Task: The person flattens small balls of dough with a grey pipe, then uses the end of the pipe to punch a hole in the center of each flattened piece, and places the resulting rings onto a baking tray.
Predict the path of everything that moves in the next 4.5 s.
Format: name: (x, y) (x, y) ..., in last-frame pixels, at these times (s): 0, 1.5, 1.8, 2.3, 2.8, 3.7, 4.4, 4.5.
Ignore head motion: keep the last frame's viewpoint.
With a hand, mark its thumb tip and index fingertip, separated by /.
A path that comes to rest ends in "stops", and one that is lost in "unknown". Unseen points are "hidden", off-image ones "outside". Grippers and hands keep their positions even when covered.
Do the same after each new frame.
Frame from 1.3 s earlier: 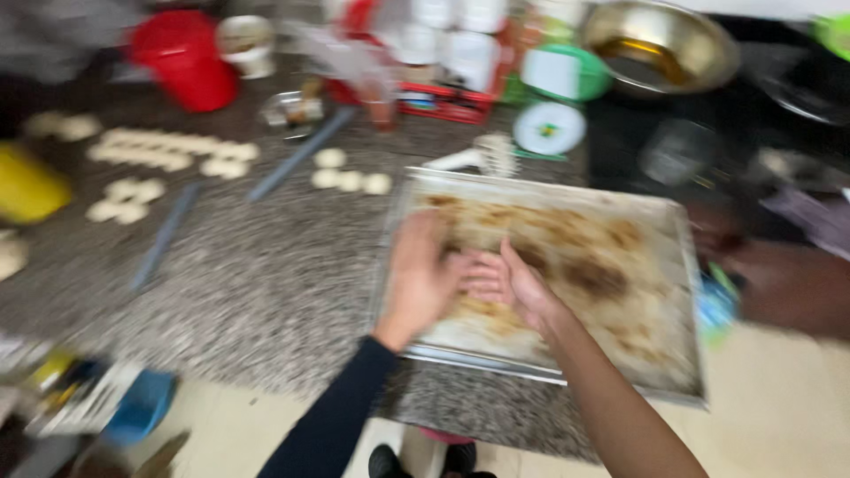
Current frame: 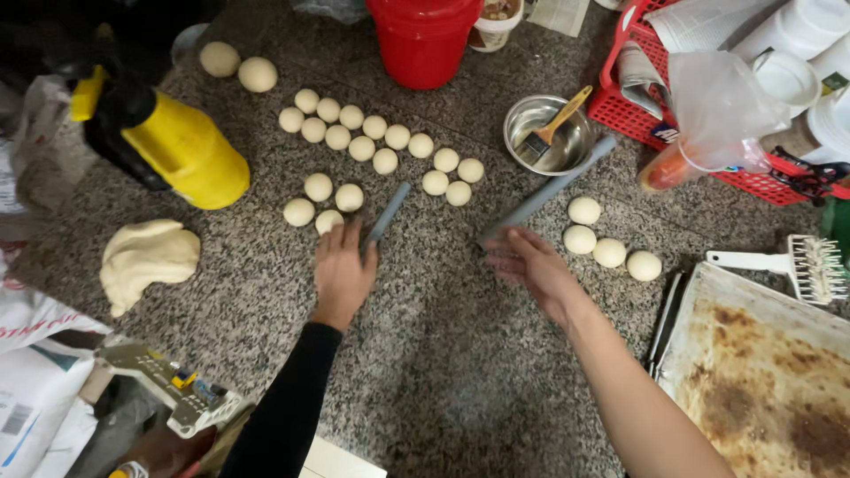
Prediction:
grey pipe: (547, 193) (528, 242) (538, 257) (541, 271) (551, 302) (560, 306) (613, 280) (607, 267)
small dough ball: (436, 182) (436, 182) (436, 182) (446, 184) (451, 271) (486, 328) hidden hidden
left hand: (372, 244)/(362, 218) (426, 152)/(422, 143) (439, 193)/(442, 147) (447, 196)/(445, 167) (429, 230)/(459, 253) (499, 287)/(498, 310) (567, 332)/(557, 290) (565, 324)/(551, 282)
right hand: (513, 233)/(496, 230) (530, 278)/(546, 278) (535, 282)/(559, 277) (539, 297)/(561, 296) (551, 334)/(572, 322) (556, 332)/(576, 321) (601, 323)/(622, 310) (601, 331)/(619, 313)

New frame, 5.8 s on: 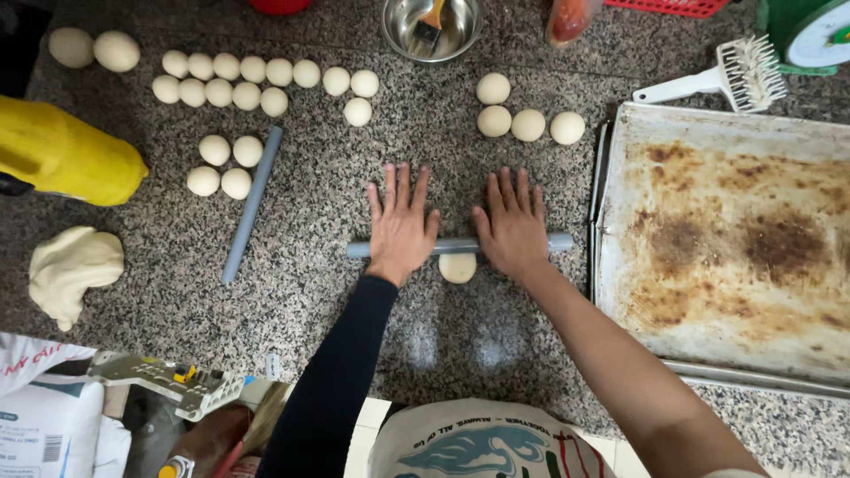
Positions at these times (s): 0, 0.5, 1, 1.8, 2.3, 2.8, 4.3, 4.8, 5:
grey pipe: (460, 246) (492, 243) (506, 221) (471, 247) (500, 242) (508, 216) (468, 260) (473, 249) (470, 283)
small dough ball: (457, 266) (457, 266) (477, 284) (472, 270) (472, 270) (478, 278) (471, 267) stops
left hand: (438, 205)/(421, 168) (443, 276)/(437, 242) (470, 278)/(467, 266) (458, 203)/(446, 162) (455, 281)/(457, 245) (470, 267)/(469, 259) (458, 241)/(446, 205) (450, 218)/(438, 178) (451, 294)/(443, 258)
right hand: (478, 208)/(495, 175) (512, 266)/(520, 248) (518, 245)/(531, 221) (501, 207)/(524, 175) (520, 270)/(529, 247) (520, 243)/(533, 221) (500, 235)/(509, 204) (502, 211)/(517, 176) (499, 274)/(508, 245)

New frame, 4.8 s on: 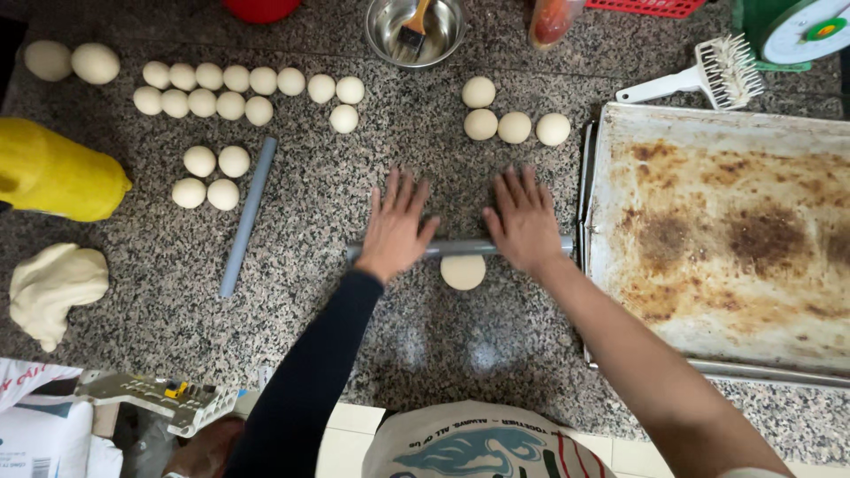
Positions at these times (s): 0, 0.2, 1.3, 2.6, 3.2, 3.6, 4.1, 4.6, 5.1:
grey pipe: (460, 247) (458, 281) (385, 253) (442, 251) (462, 238) (464, 230) (448, 241) (528, 150) (507, 236)
left hand: (436, 218)/(421, 179) (441, 293)/(431, 258) (264, 160)/(297, 197) (473, 213)/(452, 256) (507, 201)/(500, 243) (522, 174)/(508, 227) (489, 194)/(466, 215) (449, 272)/(448, 267) (439, 258)/(435, 256)
right hand: (485, 207)/(498, 172) (486, 271)/(494, 241) (367, 266)/(388, 250) (408, 236)/(418, 243) (421, 241)/(448, 257) (426, 239)/(449, 258) (426, 240)/(430, 228) (500, 178)/(528, 161) (508, 254)/(501, 213)

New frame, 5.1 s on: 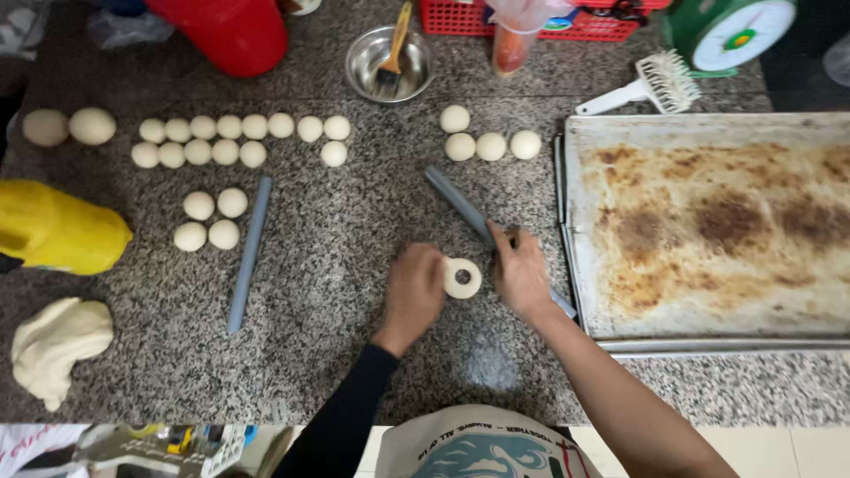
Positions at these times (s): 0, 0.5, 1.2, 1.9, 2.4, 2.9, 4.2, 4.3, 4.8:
grey pipe: (501, 242) (487, 233) (487, 233) (487, 233) (487, 233) (487, 233) (487, 233) (458, 219) (473, 228)
small dough ball: (461, 278) (458, 273) (466, 282) (537, 266) (606, 203) (603, 160) (610, 166) stops
small dough ball: (333, 154) (333, 154) (333, 154) (333, 154) (333, 154) (333, 154) (334, 161) (336, 159) (343, 198)
left hand: (441, 264)/(437, 264) (346, 237)/(349, 224) (458, 286)/(457, 264) (528, 264)/(529, 257) (596, 198)/(583, 182) (589, 156)/(580, 140) (345, 168)/(317, 137) (346, 166)/(321, 133) (331, 185)/(341, 176)
right hand: (504, 259)/(493, 221) (478, 261)/(476, 247) (475, 292)/(474, 280) (552, 264)/(549, 244) (620, 199)/(614, 187) (620, 164)/(620, 140) (429, 210)/(430, 179) (437, 215)/(442, 184) (461, 235)/(464, 199)

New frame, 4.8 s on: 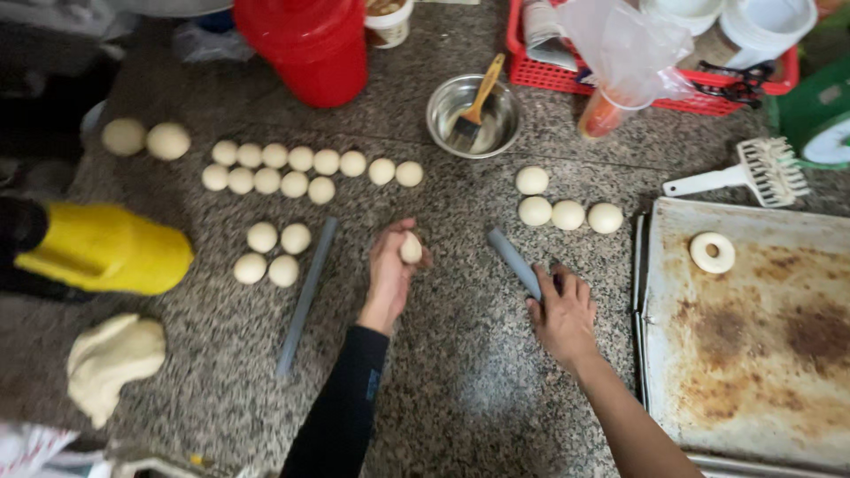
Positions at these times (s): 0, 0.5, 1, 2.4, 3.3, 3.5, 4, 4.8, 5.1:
grey pipe: (538, 292) (527, 312) (559, 282) (508, 379) (514, 326) (519, 308) (511, 340) (512, 370) (517, 320)
small dough ball: (410, 247) (443, 351) hidden (510, 369) (510, 369) (512, 373) (507, 356) stops
left hand: (400, 232)/(412, 224) (429, 303)/(440, 329) (535, 389)/(521, 343) (500, 393)/(478, 363) (503, 379)/(487, 347) (514, 372)/(501, 352) (496, 365)/(479, 339) (508, 381)/(493, 346) (511, 376)/(491, 344)
right hand: (529, 304)/(538, 265) (531, 341)/(543, 303) (554, 305)/(552, 282) (536, 387)/(534, 355) (544, 349)/(548, 329) (548, 335)/(552, 312) (538, 356)/(540, 336) (543, 375)/(541, 337) (553, 345)/(554, 321)

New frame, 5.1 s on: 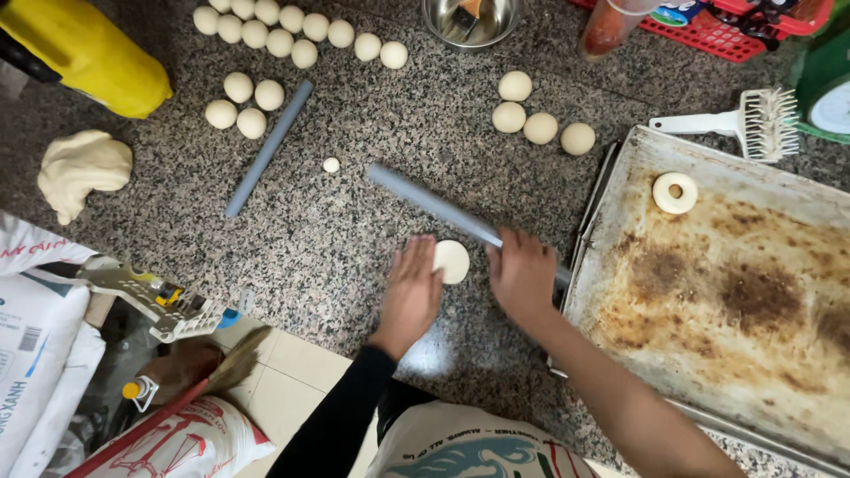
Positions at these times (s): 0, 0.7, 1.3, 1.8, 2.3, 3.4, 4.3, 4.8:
grey pipe: (469, 224) (451, 249) (444, 240) (479, 216) (472, 211) (447, 273) (444, 262) (374, 245)
left hand: (440, 266)/(430, 234) (427, 262)/(420, 233) (434, 209)/(422, 177) (443, 260)/(438, 230) (443, 254)/(443, 251) (439, 282)/(430, 248) (430, 246)/(419, 215) (239, 150)/(263, 177)
right hand: (491, 249)/(499, 227) (475, 261)/(482, 244) (466, 212)/(482, 179) (503, 244)/(511, 225) (495, 236)/(504, 218) (473, 265)/(476, 237) (466, 251)/(480, 217) (412, 276)/(421, 253)

